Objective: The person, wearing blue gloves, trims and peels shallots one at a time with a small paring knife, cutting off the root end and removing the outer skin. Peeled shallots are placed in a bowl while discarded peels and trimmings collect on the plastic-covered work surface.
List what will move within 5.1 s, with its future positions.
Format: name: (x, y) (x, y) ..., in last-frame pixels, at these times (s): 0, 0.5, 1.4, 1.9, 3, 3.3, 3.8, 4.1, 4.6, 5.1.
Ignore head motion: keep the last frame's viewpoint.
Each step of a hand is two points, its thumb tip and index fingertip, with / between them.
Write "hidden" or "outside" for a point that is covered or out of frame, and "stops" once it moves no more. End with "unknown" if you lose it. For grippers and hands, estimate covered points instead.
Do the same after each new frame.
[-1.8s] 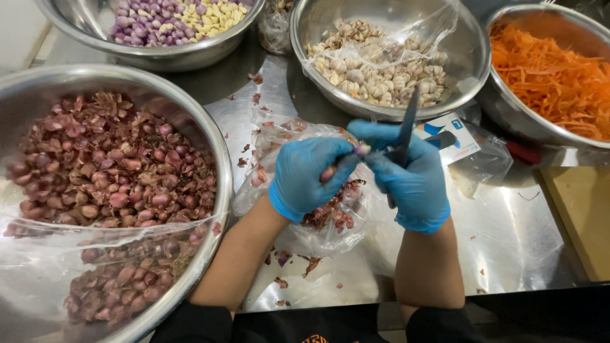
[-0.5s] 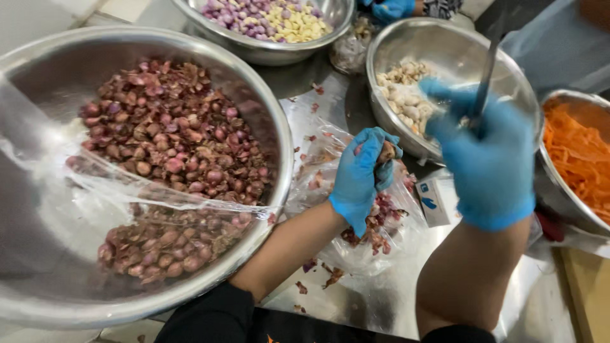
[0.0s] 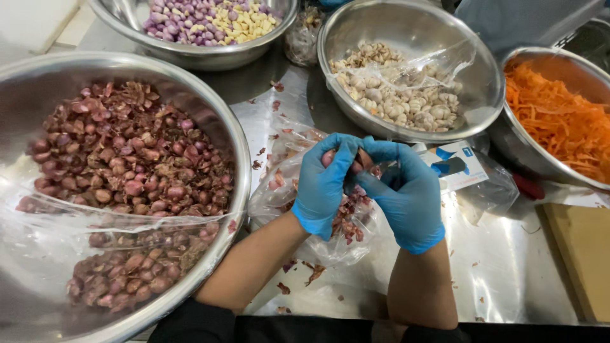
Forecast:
small paring knife: (402, 152) (406, 167) (422, 173) (407, 159) (410, 167) (427, 156) (413, 154) (377, 155) (372, 165) (374, 165)
purple shallot: (363, 159) (372, 154) (362, 156) (362, 150) (367, 166) (375, 154) (369, 148) (365, 149) (367, 156) (369, 162)
handful of unpeeled shallots: (330, 158) (338, 163) (342, 169) (340, 165) (357, 181) (347, 165) (339, 159) (335, 159) (331, 162) (336, 165)
left hand: (351, 143)/(361, 146) (361, 151)/(371, 150) (364, 160)/(372, 165) (362, 159)/(368, 138) (374, 180)/(378, 151) (372, 165)/(375, 158) (365, 152)/(371, 144) (359, 152)/(363, 145) (356, 153)/(359, 151) (361, 156)/(363, 161)
right hand: (360, 178)/(369, 146) (369, 172)/(385, 138) (391, 166)/(388, 145) (372, 156)/(376, 143) (377, 167)/(379, 156) (392, 156)/(391, 147) (382, 157)/(387, 142) (383, 170)/(382, 136) (376, 180)/(378, 144) (375, 175)/(379, 150)

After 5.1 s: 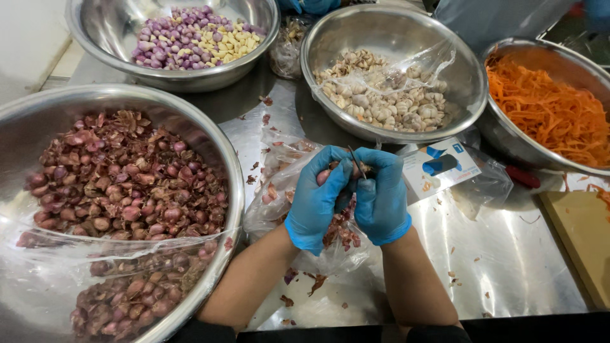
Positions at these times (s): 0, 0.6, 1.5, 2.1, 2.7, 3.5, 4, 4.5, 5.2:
small paring knife: (362, 171) (375, 161) (385, 159) (357, 174) (367, 183) (382, 180) (374, 160) (381, 167) (380, 169)
purple shallot: (357, 170) (361, 174) (355, 165) (351, 160) (356, 173) (365, 183) (359, 162) stops
handful of unpeeled shallots: (325, 175) (327, 172) (325, 180) (324, 174) (332, 184) (341, 195) (342, 189) (341, 194) (330, 181)
left hand: (348, 164)/(351, 169) (353, 170)/(359, 165) (351, 163)/(360, 154) (346, 165)/(352, 160) (356, 181)/(364, 174) (367, 194)/(368, 175) (351, 173)/(355, 152) (355, 182)/(362, 152) (352, 165)/(361, 160)
right hand: (364, 181)/(366, 156) (383, 169)/(371, 167) (399, 155)/(384, 159) (365, 180)/(361, 136) (369, 184)/(369, 160) (386, 197)/(373, 173) (377, 168)/(366, 167) (386, 170)/(376, 173) (392, 170)/(365, 156)

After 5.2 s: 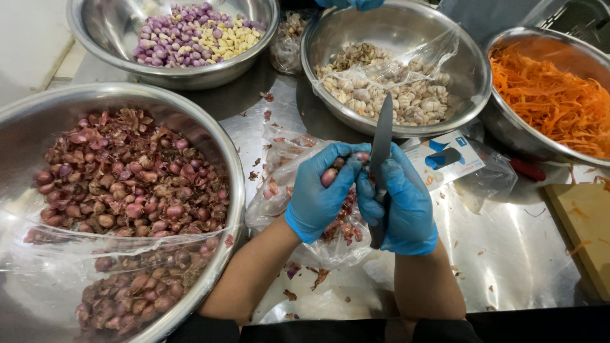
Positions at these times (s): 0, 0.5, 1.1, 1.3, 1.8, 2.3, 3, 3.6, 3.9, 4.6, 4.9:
small paring knife: (380, 162) (348, 166) (352, 164) (353, 159) (369, 152) (355, 161) (345, 153) (357, 160) (376, 155) (363, 164) (368, 166)
purple shallot: (361, 158) (343, 147) (343, 147) (344, 147) (351, 153) hidden hidden (347, 151) (353, 146) (345, 150) (345, 148)
handful of unpeeled shallots: (331, 174) (316, 168) (317, 168) (319, 170) (320, 171) (327, 178) (321, 167) (319, 167) (319, 169) (319, 171) (315, 170)
left hand: (353, 158)/(361, 153) (341, 154)/(347, 148) (340, 151)/(344, 147) (341, 149)/(345, 146) (345, 156)/(352, 146) (344, 162)/(348, 150) (333, 152)/(331, 138) (344, 155)/(352, 140) (346, 158)/(356, 143) (343, 155)/(347, 141) (340, 154)/(346, 141)
right hand: (393, 162)/(366, 149) (356, 176)/(360, 129) (356, 168)/(354, 128) (357, 169)/(357, 127) (371, 166)/(361, 128) (365, 176)/(361, 141) (352, 167)/(349, 132) (367, 170)/(351, 138) (379, 159)/(365, 127) (369, 176)/(358, 141) (380, 170)/(354, 141)

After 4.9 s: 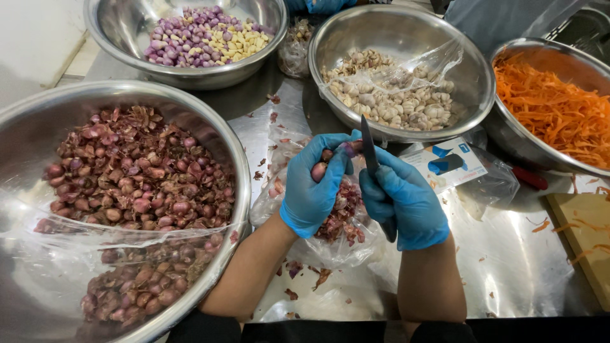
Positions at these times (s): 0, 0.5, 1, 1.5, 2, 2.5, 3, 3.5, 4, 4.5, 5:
small paring knife: (373, 167) (371, 164) (350, 164) (355, 166) (348, 163) (350, 163) (345, 154) (353, 156) (357, 158) (348, 152) (354, 158)
purple shallot: (351, 149) (348, 149) (342, 145) (343, 152) (340, 143) (337, 144) (334, 143) (338, 140) (344, 142) (336, 136) (342, 138)
handful of unpeeled shallots: (320, 169) (316, 166) (319, 168) (322, 174) (320, 168) (318, 165) (314, 163) (311, 159) (319, 165) (315, 160) (314, 156)
left hand: (345, 154)/(352, 141) (340, 153)/(346, 140) (341, 153)/(341, 146) (339, 158)/(342, 148) (338, 153)/(341, 147) (335, 151)/(338, 137) (336, 150)/(335, 145) (334, 146)/(337, 135) (337, 148)/(339, 129) (328, 141)/(326, 126) (336, 141)/(344, 133)
right hand: (384, 170)/(359, 142) (380, 169)/(362, 140) (355, 174)/(355, 130) (357, 178)/(354, 137) (354, 173)/(353, 137) (352, 176)/(351, 133) (348, 169)/(348, 130) (354, 171)/(352, 129) (358, 171)/(355, 132) (349, 167)/(349, 130) (358, 169)/(350, 135)

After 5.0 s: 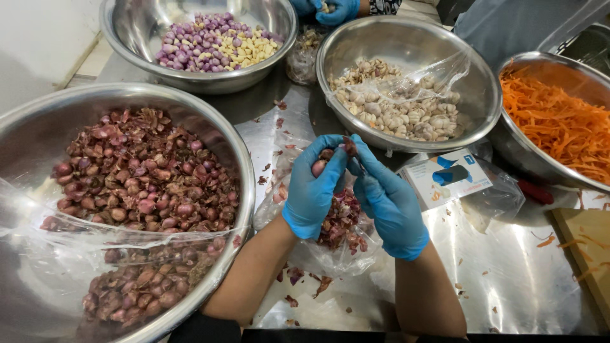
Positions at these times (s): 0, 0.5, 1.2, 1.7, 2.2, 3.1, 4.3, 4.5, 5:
small paring knife: (360, 168) (374, 173) (362, 186) (378, 166) (414, 173) (343, 47) (369, 182) (377, 189) (393, 198)
purple shallot: (349, 148) (347, 153) (352, 166) (357, 168) (377, 175) hidden hidden hidden hidden
handful of unpeeled shallots: (320, 165) (320, 165) (327, 173) (329, 174) (342, 184) (321, 158) (337, 188) (342, 195) (347, 203)
left hand: (343, 150)/(351, 143) (346, 153)/(352, 145) (351, 169)/(348, 167) (357, 169)/(360, 159) (368, 177)/(379, 154) (316, 132)/(329, 146) (362, 181)/(362, 170) (369, 190)/(366, 176) (374, 201)/(377, 195)
right hand: (364, 179)/(357, 145) (375, 186)/(390, 135) (368, 197)/(367, 153) (382, 182)/(382, 144) (379, 177)/(386, 159) (323, 71)/(318, 47) (380, 193)/(378, 171) (387, 197)/(383, 172) (395, 214)/(387, 188)

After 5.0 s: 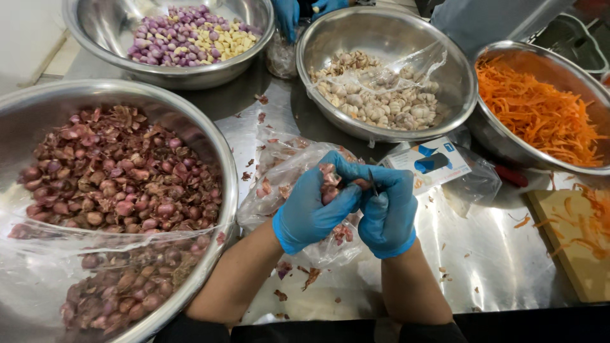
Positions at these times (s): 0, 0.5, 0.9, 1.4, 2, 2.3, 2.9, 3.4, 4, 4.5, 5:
small paring knife: (374, 186) (370, 169) (382, 170) (341, 164) (353, 156) (350, 162) (352, 156) (345, 168) (363, 167) (357, 178) (358, 171)
reddish shallot: (360, 185) (352, 170) (353, 164) (342, 150) (341, 150) (337, 148) (338, 151) (338, 153) (345, 158) (350, 167) (340, 156)
handful of unpeeled shallots: (330, 193) (319, 180) (323, 180) (317, 181) (315, 185) (311, 179) (305, 175) (308, 174) (311, 180) (320, 187) (307, 178)
left hand: (356, 190)/(359, 184) (347, 168)/(351, 158) (349, 169)/(354, 158) (336, 163)/(335, 150) (338, 162)/(335, 142) (335, 158)/(334, 135) (329, 156)/(334, 139) (338, 161)/(339, 147) (343, 167)/(345, 154) (347, 172)/(351, 159) (337, 161)/(336, 148)
right hand: (376, 201)/(368, 177) (379, 176)/(364, 170) (393, 178)/(371, 154) (347, 176)/(354, 131) (354, 169)/(347, 138) (350, 175)/(348, 137) (351, 169)/(350, 129) (348, 176)/(349, 133) (364, 177)/(354, 140) (366, 188)/(360, 149) (361, 181)/(350, 144)

